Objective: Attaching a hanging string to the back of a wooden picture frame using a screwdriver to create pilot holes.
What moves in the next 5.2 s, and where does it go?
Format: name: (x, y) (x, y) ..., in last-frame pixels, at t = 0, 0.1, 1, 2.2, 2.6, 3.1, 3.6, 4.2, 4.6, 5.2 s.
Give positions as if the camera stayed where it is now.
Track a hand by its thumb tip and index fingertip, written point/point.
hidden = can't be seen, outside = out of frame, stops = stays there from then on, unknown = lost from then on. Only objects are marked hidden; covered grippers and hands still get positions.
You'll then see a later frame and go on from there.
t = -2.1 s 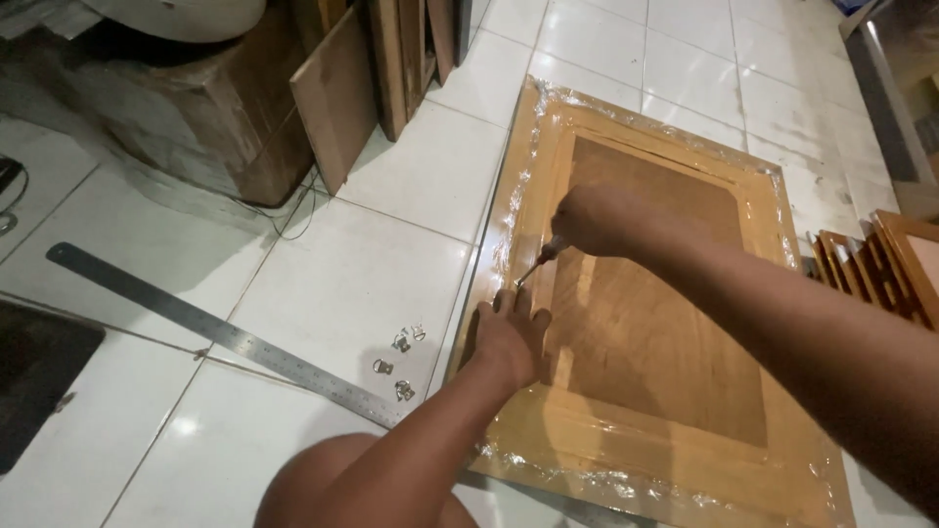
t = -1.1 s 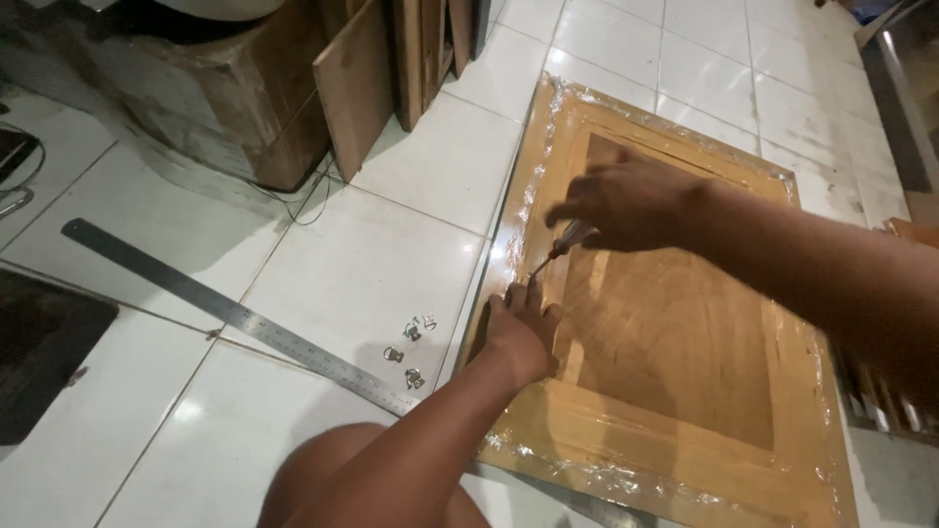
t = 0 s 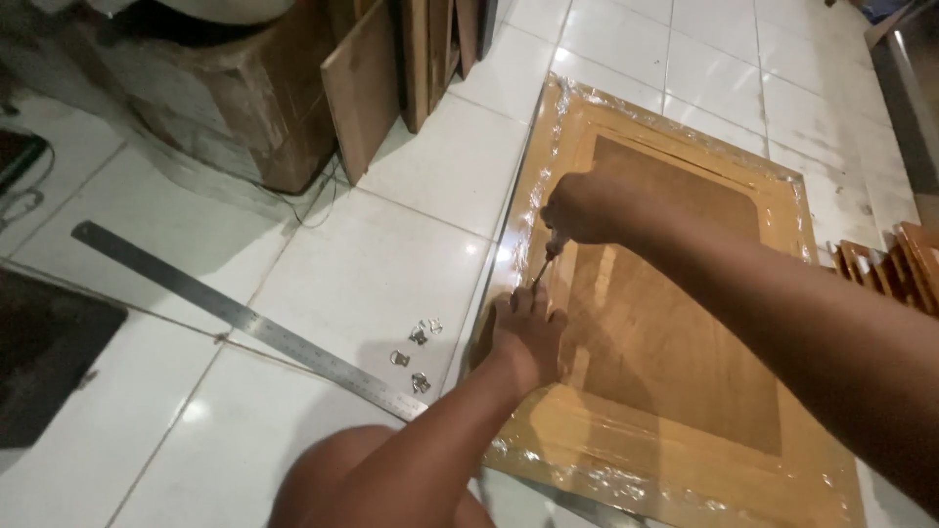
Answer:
red-handled screwdriver: (552, 252) (558, 247) (565, 260) (563, 258) (566, 261) (561, 258) (581, 320) (413, 318) (444, 288) (428, 305)
left hand: (566, 366)/(558, 316) (562, 364)/(556, 313) (562, 365)/(556, 315) (564, 365)/(555, 316) (564, 357)/(553, 319) (559, 366)/(557, 315) (534, 208)/(532, 241) (579, 232)/(565, 254) (579, 223)/(572, 236) (567, 210)/(561, 215)
right hand: (553, 223)/(563, 230) (559, 224)/(582, 237) (615, 252)/(571, 261) (598, 254)/(573, 247) (578, 247)/(572, 246) (565, 244)/(559, 246) (597, 346)/(578, 347) (430, 321)/(432, 330) (458, 300)/(448, 303) (443, 325)/(456, 328)

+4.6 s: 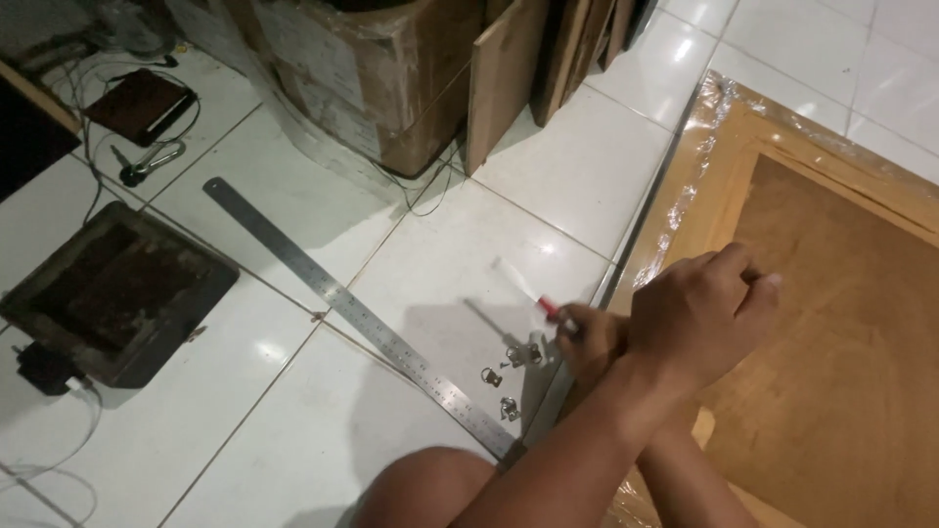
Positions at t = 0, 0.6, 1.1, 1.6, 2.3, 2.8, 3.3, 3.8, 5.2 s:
red-handled screwdriver: (549, 309) (524, 323) outside outside outside outside outside outside outside
large plastic-wrapped wooden picture frame: (833, 340) (833, 340) (833, 340) (829, 346) (837, 370) (859, 390) stops
small metal D-ring hanger: (534, 349) hidden hidden hidden hidden outside outside outside (654, 448)
left hand: (766, 279)/(746, 291) (756, 261)/(740, 264) (682, 329)/(669, 319) (604, 401)/(571, 364) (599, 415)/(558, 365) outside outside outside (626, 425)/(620, 406)
right hand: (563, 326)/(551, 327) (537, 347)/(552, 354) outside outside outside outside outside outside outside

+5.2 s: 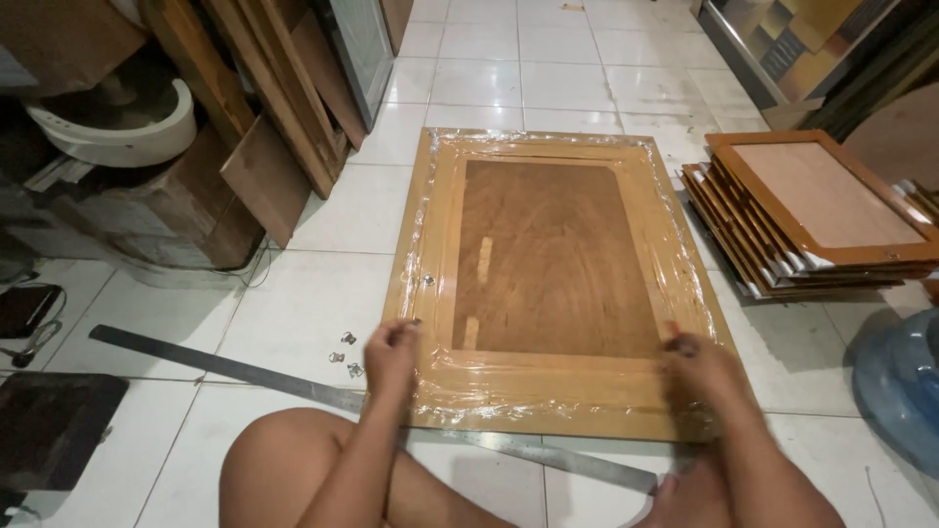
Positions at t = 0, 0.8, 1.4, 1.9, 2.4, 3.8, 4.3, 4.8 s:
red-handled screwdriver: (673, 331) (703, 323) (695, 306) (721, 305) (744, 286) (716, 268) (715, 268) (712, 260)
small metal D-ring hanger: (412, 324) (464, 325) (579, 362) (597, 362) (684, 269) (674, 279) stops
left hand: (416, 330)/(416, 325) (464, 335)/(467, 333) (568, 372)/(571, 372) (588, 369)/(591, 373) (673, 278)/(672, 279) (668, 290)/(668, 286) (667, 290)/(667, 288) (673, 288)/(675, 284)
right hand: (659, 358)/(663, 346) (695, 342)/(694, 336) (703, 326)/(704, 306) (723, 324)/(733, 311) (768, 299)/(764, 285) (737, 270)/(733, 260) (737, 270)/(729, 261) (743, 260)/(717, 266)

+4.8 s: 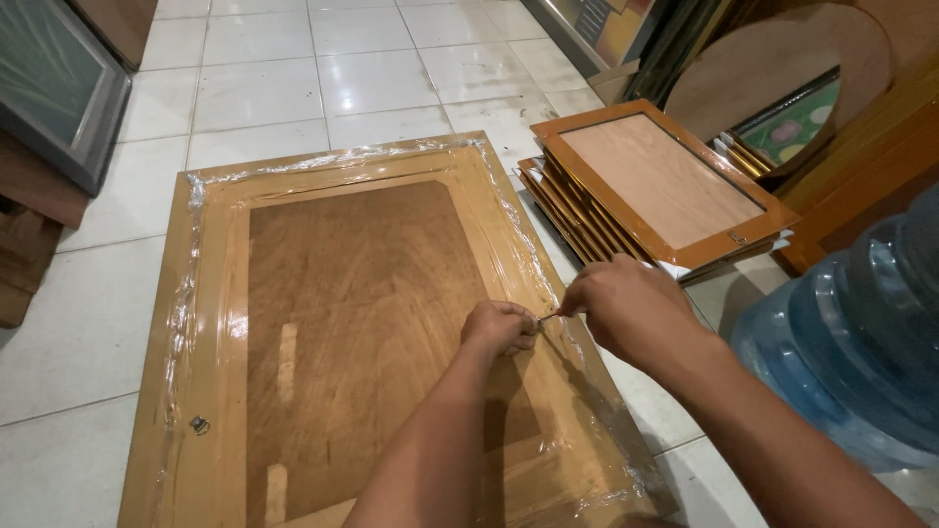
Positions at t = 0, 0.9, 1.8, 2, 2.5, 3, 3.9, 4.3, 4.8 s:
red-handled screwdriver: (560, 311) (555, 302) (568, 304) (558, 311) (556, 314) (546, 312) (549, 296) (567, 294) (570, 291)
left hand: (534, 330)/(536, 323) (538, 377)/(548, 339) (584, 436)/(553, 335) (566, 451)/(549, 398) outside outside (559, 428)/(551, 377) (586, 387)/(559, 333) (591, 400)/(563, 337)
right hand: (595, 306)/(569, 317) (551, 303)/(557, 267) (562, 299)/(573, 292) (557, 313)/(584, 318) (560, 313)/(586, 320) (552, 307)/(552, 311) (548, 303)/(571, 294) (567, 301)/(559, 298) (572, 291)/(561, 258)

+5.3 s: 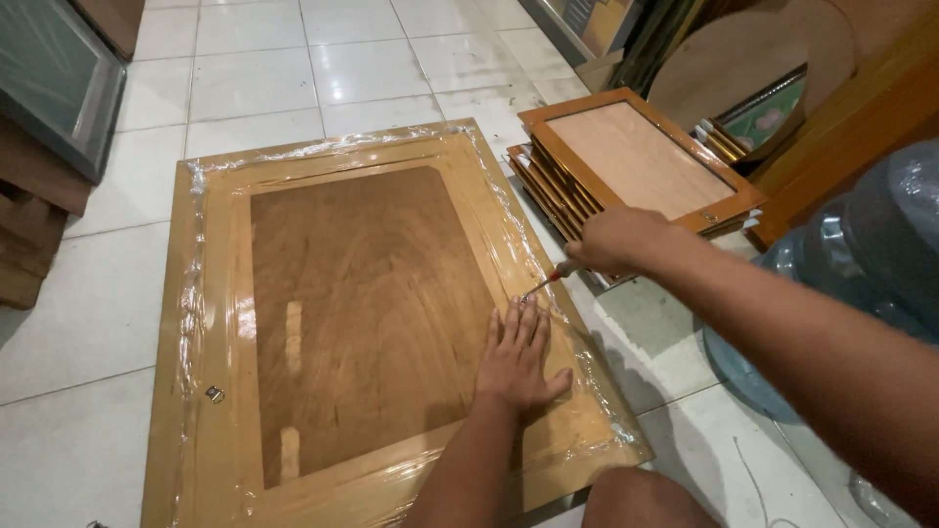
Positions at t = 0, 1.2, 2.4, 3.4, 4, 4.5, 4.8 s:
red-handled screwdriver: (556, 276) (543, 268) (542, 273) (548, 269) (548, 269) (535, 269) (539, 272)
right hand: (573, 263)/(575, 257) (548, 259)/(558, 261) (547, 267)/(545, 270) (542, 274)/(585, 256) (542, 250)/(571, 266) (525, 255)/(538, 267) (538, 267)/(545, 267)

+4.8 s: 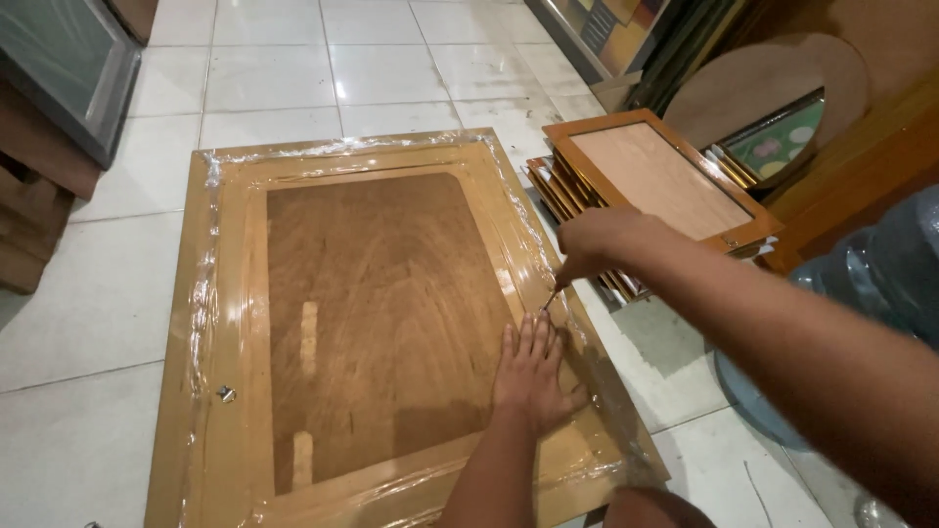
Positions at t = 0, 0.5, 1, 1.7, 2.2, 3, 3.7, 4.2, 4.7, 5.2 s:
right hand: (557, 282)/(564, 284) (558, 272)/(567, 282) (561, 280)/(557, 284) (568, 280)/(562, 280) (586, 291)/(566, 296) (577, 288)/(561, 294) (568, 293)/(556, 300) (596, 281)/(575, 272) (558, 272)/(565, 274) (563, 285)/(556, 288)

